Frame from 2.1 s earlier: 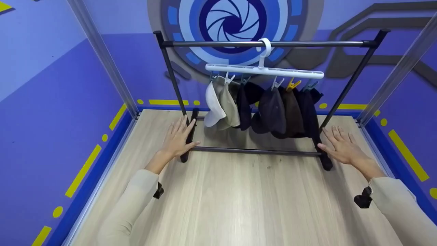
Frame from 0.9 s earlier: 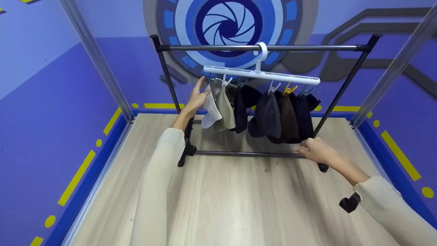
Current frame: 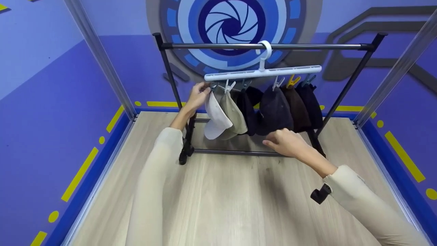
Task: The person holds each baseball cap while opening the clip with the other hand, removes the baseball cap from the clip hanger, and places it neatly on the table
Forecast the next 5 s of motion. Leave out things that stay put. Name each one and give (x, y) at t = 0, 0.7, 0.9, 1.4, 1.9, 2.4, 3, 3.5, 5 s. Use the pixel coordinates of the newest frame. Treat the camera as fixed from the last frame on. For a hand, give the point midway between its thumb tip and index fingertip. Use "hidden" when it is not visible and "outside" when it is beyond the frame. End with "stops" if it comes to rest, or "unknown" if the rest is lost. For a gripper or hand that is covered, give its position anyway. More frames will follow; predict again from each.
white baseball cap: (217, 119) (222, 132) (221, 135) (225, 137) (226, 140) (225, 142) (226, 147) (229, 155) (237, 171)
left hand: (213, 89) (217, 100) (220, 100) (225, 101) (230, 103) (228, 102) (227, 101) (223, 97) (197, 113)
right hand: (266, 145) (238, 125) (234, 122) (227, 122) (227, 124) (226, 124) (225, 129) (227, 140) (240, 157)

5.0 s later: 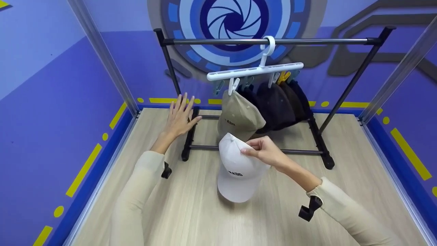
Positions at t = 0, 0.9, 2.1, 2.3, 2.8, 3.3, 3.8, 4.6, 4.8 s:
white baseball cap: (240, 169) (255, 178) (304, 168) (305, 170) (313, 173) (314, 175) (310, 181) stops
left hand: (199, 109) (197, 117) (194, 123) (196, 123) (196, 125) (196, 125) (201, 120) (211, 88) (212, 86)
right hand: (243, 154) (258, 157) (327, 157) (331, 160) (337, 162) (339, 160) (334, 147) (289, 130) (281, 122)

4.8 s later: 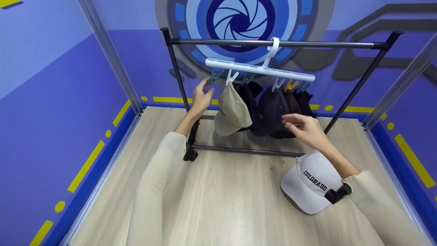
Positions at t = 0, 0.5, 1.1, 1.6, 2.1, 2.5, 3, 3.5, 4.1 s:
beige baseball cap: (232, 111) (232, 111) (243, 124) (246, 127) (244, 127) (243, 131) (244, 144) (250, 153) (265, 163)
left hand: (216, 86) (223, 90) (236, 92) (246, 86) (243, 88) (243, 88) (243, 85) (237, 87) (217, 90)
right hand: (284, 124) (271, 118) (259, 110) (253, 109) (248, 110) (247, 114) (243, 124) (246, 133) (264, 141)

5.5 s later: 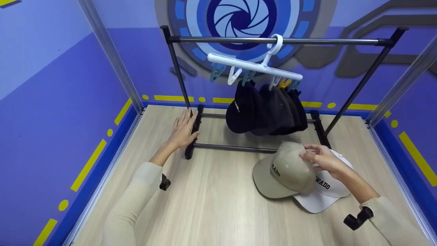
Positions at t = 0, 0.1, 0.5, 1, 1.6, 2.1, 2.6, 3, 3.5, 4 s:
beige baseball cap: (285, 172) (288, 173) (301, 175) (302, 174) (302, 182) stops
black baseball cap with R logo: (242, 109) (242, 109) (242, 109) (242, 109) (242, 109) (242, 109) (242, 109) (242, 109) (247, 121) (252, 121)
left hand: (201, 124) (201, 124) (202, 125) (201, 126) (206, 118) (229, 91) (239, 82) (241, 82) (246, 84) (255, 79)
right hand: (303, 153) (305, 153) (320, 158) (325, 159) (324, 144) (299, 130) (277, 121) (265, 109) (262, 100) (260, 97)

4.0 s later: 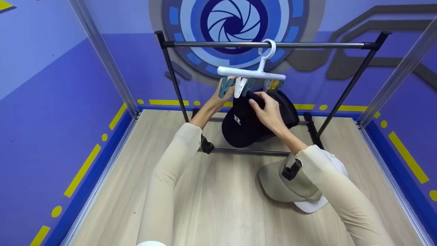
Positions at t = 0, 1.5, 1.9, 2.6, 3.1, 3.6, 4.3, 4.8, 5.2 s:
black baseball cap with R logo: (244, 122) (253, 139) (255, 146) (267, 153) (266, 162) (260, 165) (267, 172) (272, 175) (274, 175)
left hand: (248, 81) (242, 80) (236, 84) (204, 112) (197, 126) (195, 131) (196, 134) (194, 136) (193, 137)
right hand: (253, 100) (250, 115) (256, 120) (269, 127) (267, 133) (264, 141) (282, 154) (293, 157) (296, 158)

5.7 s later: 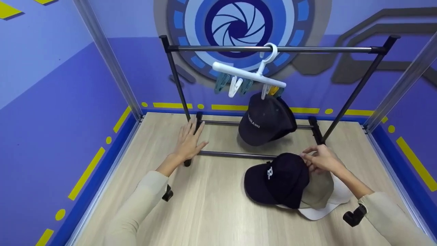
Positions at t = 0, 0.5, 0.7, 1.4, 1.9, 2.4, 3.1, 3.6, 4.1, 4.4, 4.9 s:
dark gray baseball cap: (259, 120) (259, 120) (259, 120) (267, 118) (267, 119) (264, 118) (262, 122) (265, 131) (269, 134) (269, 133) (261, 141)
left hand: (208, 134) (242, 116) (254, 101) (269, 87) (271, 88) (270, 89) (271, 89) (268, 90) (249, 92) (226, 99) (199, 112)
right hand: (303, 157) (299, 143) (293, 132) (284, 108) (276, 103) (268, 106) (265, 112) (264, 117) (266, 118) (265, 117) (257, 119)

